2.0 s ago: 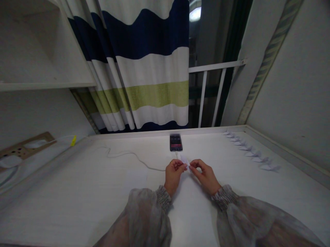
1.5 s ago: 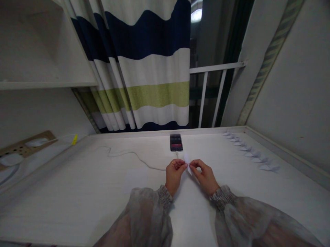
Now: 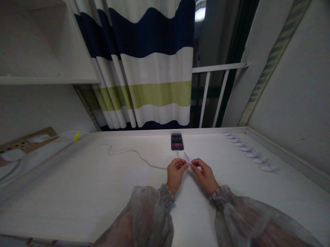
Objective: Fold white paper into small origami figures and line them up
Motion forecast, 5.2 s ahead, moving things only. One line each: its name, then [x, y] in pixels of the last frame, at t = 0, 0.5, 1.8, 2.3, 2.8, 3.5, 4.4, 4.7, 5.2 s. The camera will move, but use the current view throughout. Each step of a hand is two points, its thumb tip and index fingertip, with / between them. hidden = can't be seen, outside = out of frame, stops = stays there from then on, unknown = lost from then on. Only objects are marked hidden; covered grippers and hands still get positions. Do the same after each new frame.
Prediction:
white origami paper: [188, 161] [188, 162] [189, 163] [190, 163] [189, 165] [190, 164] [190, 165] [190, 166] [190, 168]

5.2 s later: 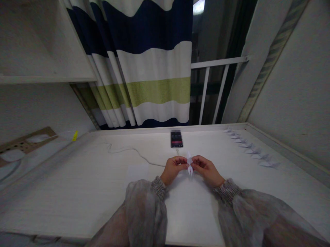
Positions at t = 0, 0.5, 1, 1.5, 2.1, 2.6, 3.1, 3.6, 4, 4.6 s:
left hand: [190, 166]/[188, 163] [190, 166]/[188, 164] [188, 168]/[189, 166] [190, 166]/[184, 161] [189, 166]/[179, 156] [191, 165]/[179, 156] [189, 164]/[186, 161] [188, 162]/[187, 160] [188, 163]/[182, 154] [190, 163]/[181, 156]

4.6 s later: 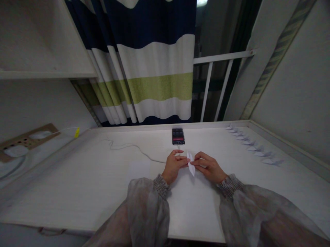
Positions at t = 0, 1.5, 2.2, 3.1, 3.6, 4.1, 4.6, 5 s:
white origami paper: [191, 165] [193, 160] [191, 156] [191, 155] [191, 156] [190, 157] stops
left hand: [191, 160]/[182, 153] [193, 164]/[191, 162] [192, 163]/[190, 161] [192, 160]/[187, 158] [193, 159]/[187, 157] [192, 161]/[183, 153] stops
right hand: [194, 165]/[190, 165] [195, 161]/[194, 162] [194, 162]/[194, 162] [193, 159]/[195, 160] [193, 159]/[197, 160] [191, 162]/[197, 162] [190, 159]/[191, 165] [191, 159]/[192, 164]

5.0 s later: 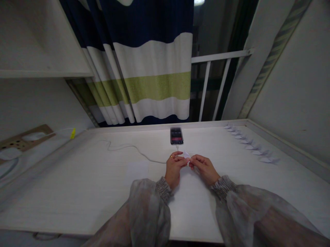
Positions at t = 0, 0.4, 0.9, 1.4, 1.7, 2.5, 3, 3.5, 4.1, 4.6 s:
left hand: [189, 158]/[181, 153] [190, 159]/[182, 152] [188, 157]/[180, 152] [191, 160]/[184, 155] [189, 160]/[184, 156] [190, 158]/[188, 161] [190, 158]/[189, 158] [187, 156]/[188, 159] [183, 153]/[187, 158] [185, 154]/[186, 157]

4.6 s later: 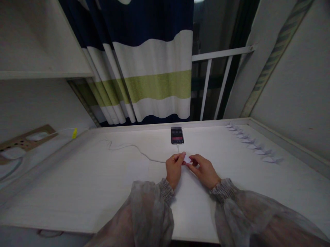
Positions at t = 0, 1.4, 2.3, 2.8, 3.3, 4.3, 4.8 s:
left hand: [185, 153]/[187, 156] [191, 159]/[190, 153] [192, 161]/[191, 153] [193, 163]/[191, 153] [193, 162]/[191, 153] [189, 158]/[189, 159] [189, 160]/[190, 161]
right hand: [187, 164]/[187, 161] [192, 161]/[192, 159] [195, 161]/[189, 160] [196, 161]/[190, 160] [195, 161]/[192, 159] stops

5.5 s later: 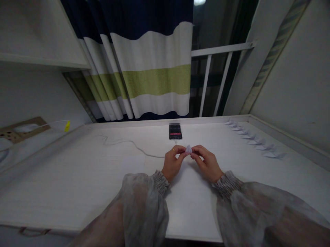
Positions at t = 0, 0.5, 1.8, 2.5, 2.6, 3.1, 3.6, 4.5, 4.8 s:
left hand: [187, 153]/[186, 152] [189, 153]/[180, 148] [189, 156]/[181, 147] [189, 155]/[184, 149] [189, 156]/[184, 149] [189, 155]/[185, 150] [190, 156]/[186, 150] [191, 157]/[187, 153] [190, 157]/[188, 153]

